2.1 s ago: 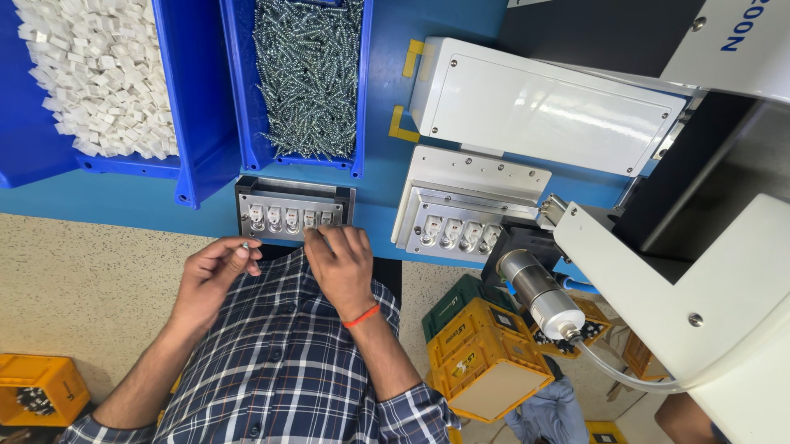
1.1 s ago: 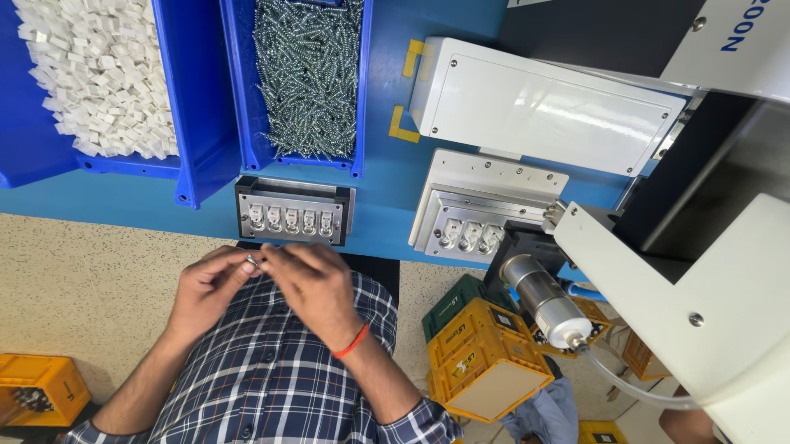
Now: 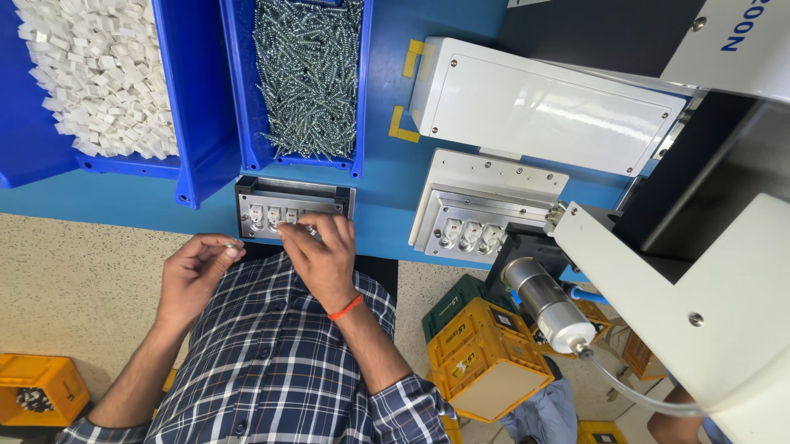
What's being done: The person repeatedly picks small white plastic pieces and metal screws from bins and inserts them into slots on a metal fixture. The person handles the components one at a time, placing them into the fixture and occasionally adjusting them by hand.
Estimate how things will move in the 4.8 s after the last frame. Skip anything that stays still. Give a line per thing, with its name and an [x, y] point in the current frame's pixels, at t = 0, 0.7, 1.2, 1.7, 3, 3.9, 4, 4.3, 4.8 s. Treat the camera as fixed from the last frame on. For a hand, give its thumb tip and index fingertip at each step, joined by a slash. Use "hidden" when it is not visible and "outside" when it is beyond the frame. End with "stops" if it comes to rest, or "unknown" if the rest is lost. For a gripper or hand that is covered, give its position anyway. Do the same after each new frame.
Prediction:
small bunch of metal screws: [231, 248] [265, 261] [262, 258] [238, 251] [242, 258] [233, 246] [233, 245] [241, 249] hidden
left hand: [232, 253]/[234, 244] [269, 269]/[266, 257] [263, 266]/[262, 254] [240, 258]/[240, 249] [243, 263]/[243, 251] [232, 252]/[237, 242] [231, 252]/[236, 242] [237, 253]/[246, 245] [208, 237]/[212, 228]
right hand: [279, 236]/[281, 229] [276, 227]/[282, 223] [280, 236]/[287, 230] [282, 238]/[289, 231] [254, 269]/[246, 253] [278, 234]/[278, 222] [276, 232]/[276, 220] [254, 253]/[248, 237] [256, 233]/[255, 225]

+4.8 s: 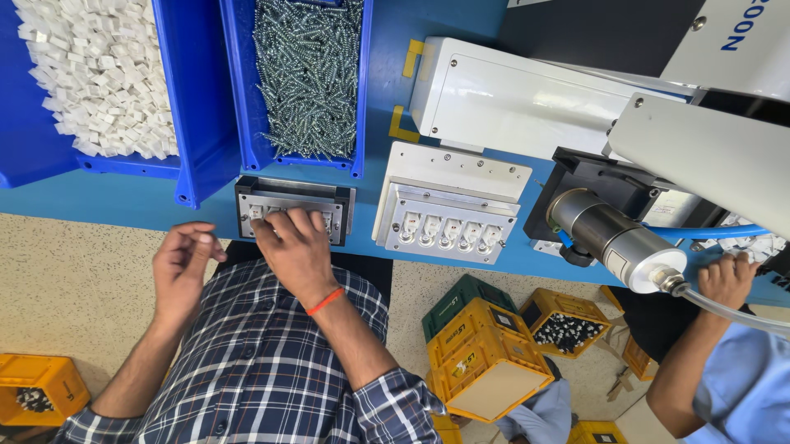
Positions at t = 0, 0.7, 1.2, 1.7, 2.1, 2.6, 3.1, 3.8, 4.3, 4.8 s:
handful of small white plastic pieces: hidden hidden [102, 89] [99, 163] [211, 305] [239, 269] [218, 265] [230, 265] [244, 256] [252, 261]
left hand: [208, 238]/[213, 229] [178, 108]/[155, 67] [80, 42]/[107, 49] [65, 143]/[119, 166] [200, 293]/[207, 329] [237, 260]/[252, 268] [214, 241]/[233, 256] [231, 246]/[244, 247] [256, 257]/[261, 248] [263, 251]/[276, 243]
right hand: [256, 233]/[255, 225] [258, 253]/[280, 249] [291, 279]/[310, 281] [241, 301]/[258, 281] [232, 332]/[235, 291] [312, 258]/[312, 248] [329, 235]/[329, 224] [328, 226]/[327, 217] [324, 223]/[327, 212] [283, 260]/[281, 250]

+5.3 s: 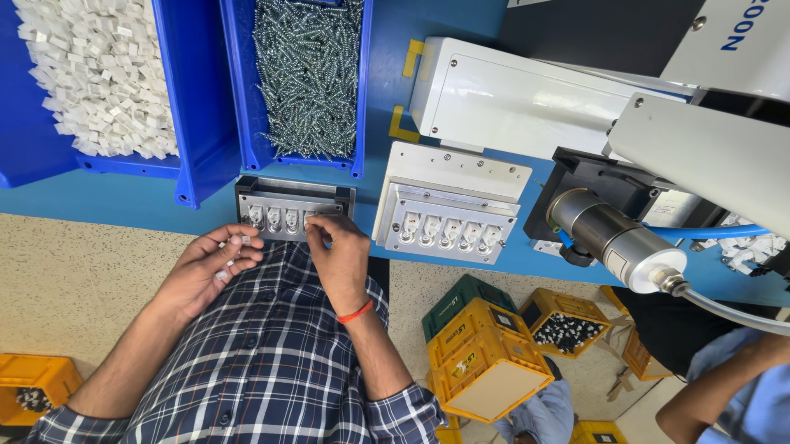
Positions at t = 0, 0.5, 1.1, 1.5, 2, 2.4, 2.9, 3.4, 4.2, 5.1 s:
handful of small white plastic pieces: [231, 258] [232, 259] [237, 254] [222, 245] [223, 240] [225, 240] [222, 251] [207, 257] [202, 254] hidden
left hand: [236, 238]/[256, 234] [229, 242]/[248, 241] [245, 242]/[261, 229] [235, 246]/[240, 231] [228, 241]/[236, 229] [229, 242]/[239, 231] [228, 236]/[246, 226] [205, 231]/[222, 232] [199, 245]/[215, 240] [90, 194]/[76, 190]
right hand: [309, 225]/[309, 216] [309, 220]/[308, 214] [291, 232]/[288, 222] [289, 224]/[289, 216] [291, 224]/[290, 217] [291, 217]/[289, 210] [266, 234]/[259, 225] [273, 219]/[271, 214] [232, 246]/[235, 220] [254, 221]/[250, 213]

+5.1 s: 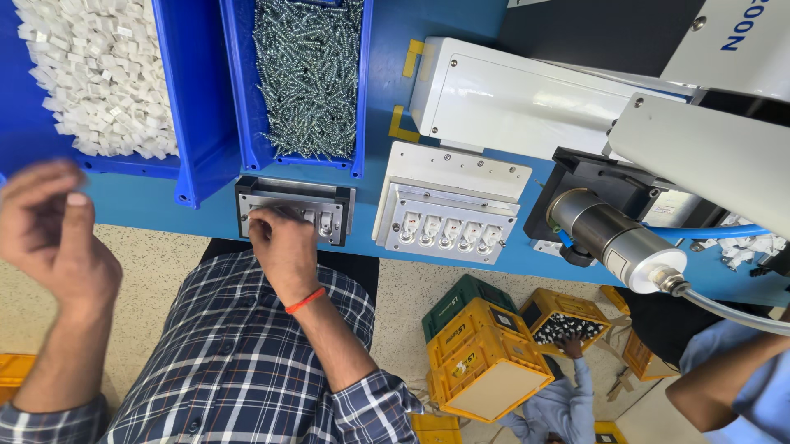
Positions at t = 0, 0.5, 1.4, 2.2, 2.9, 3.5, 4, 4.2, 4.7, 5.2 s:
metal fixture plate with five slots: [290, 218] [290, 218] [290, 218] [290, 218] [290, 218] [290, 218] [289, 222] [287, 241] [574, 265] hidden
metal fixture plate with five slots: [451, 229] [451, 229] [451, 229] [451, 229] [451, 229] [451, 229] [451, 229] [451, 229] [452, 232] [454, 296]
bunch of white plastic switch housings: [314, 221] [314, 221] [314, 221] [276, 223] [266, 229] [26, 225] hidden hidden hidden hidden
left hand: [90, 194]/[76, 190] [211, 191]/[206, 170] [153, 217]/[130, 191] [268, 234]/[262, 213] [272, 233]/[267, 216] [130, 214]/[134, 193] [305, 224]/[284, 196] [187, 225]/[171, 212] [440, 251]/[468, 210] [430, 303]/[454, 269]
right hand: [254, 221]/[250, 213] [252, 217]/[253, 213] [259, 215]/[255, 212] [290, 234]/[294, 219] [301, 263]/[309, 247] [98, 277]/[53, 264] [260, 260]/[234, 235] [285, 265]/[264, 240] [574, 274]/[598, 257] [683, 229]/[698, 211]

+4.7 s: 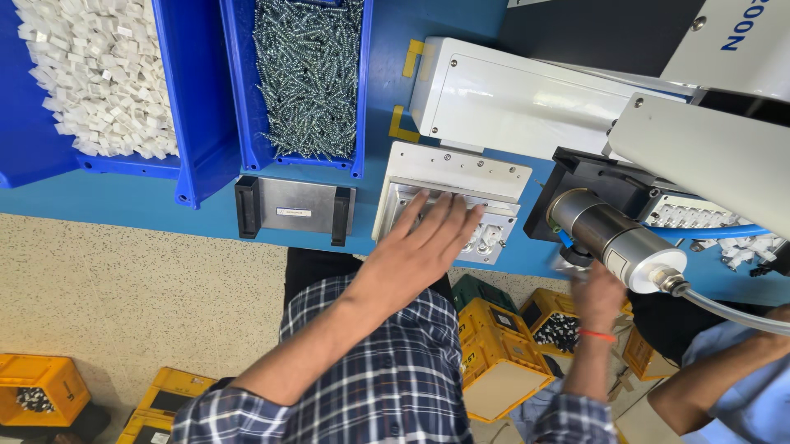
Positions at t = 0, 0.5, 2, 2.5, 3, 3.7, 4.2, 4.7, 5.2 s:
metal fixture plate with five slots: [451, 229] [454, 293] [292, 218] stops
metal fixture plate with five slots: [699, 216] [700, 213] [449, 234] [456, 228] stops
small bunch of metal screws: hidden hidden hidden hidden hidden [308, 111] [264, 246] [245, 256] [228, 262]
left hand: [439, 249]/[467, 207] [430, 299]/[453, 265] [385, 275]/[418, 264] [390, 271]/[423, 251] [327, 254]/[319, 232] [310, 120]/[309, 110] [262, 250]/[275, 252] [240, 258]/[255, 261] [220, 255]/[235, 260]
right hand: [572, 271]/[595, 254] [679, 226]/[694, 208] [428, 256]/[438, 197] [567, 225]/[619, 178] [655, 157]/[689, 139] [466, 305]/[479, 297] [284, 290]/[298, 270] [285, 280]/[288, 274] [325, 231]/[329, 226]

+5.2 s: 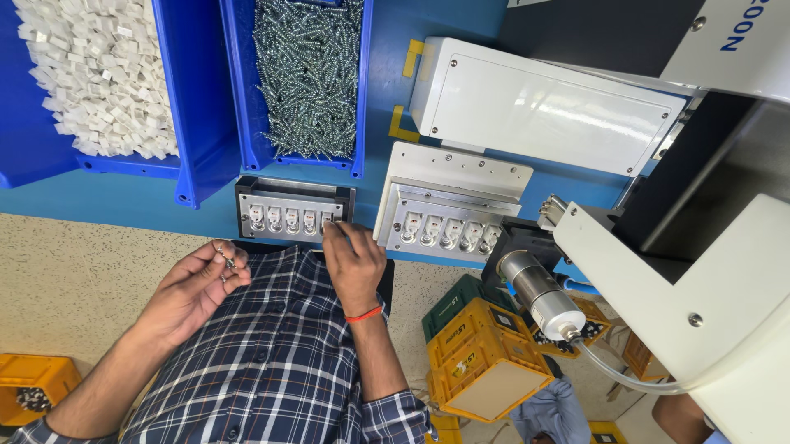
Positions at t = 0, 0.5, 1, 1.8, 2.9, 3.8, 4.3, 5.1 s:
small bunch of metal screws: [227, 263] [232, 260] [236, 263] [245, 266] [237, 261] [215, 250] [207, 245] [211, 242]
left hand: [220, 255]/[234, 260] [227, 257]/[241, 257] [231, 260]/[245, 254] [244, 272]/[252, 259] [234, 266]/[250, 244] [209, 253]/[218, 235] [203, 252]/[210, 235] [204, 249]/[212, 231]
right hand: [325, 232]/[329, 226] [328, 229]/[332, 224] [326, 231]/[330, 226] [256, 292]/[260, 284] [247, 277]/[242, 263] [292, 232]/[294, 224] [275, 235]/[274, 226] [282, 233]/[291, 227]

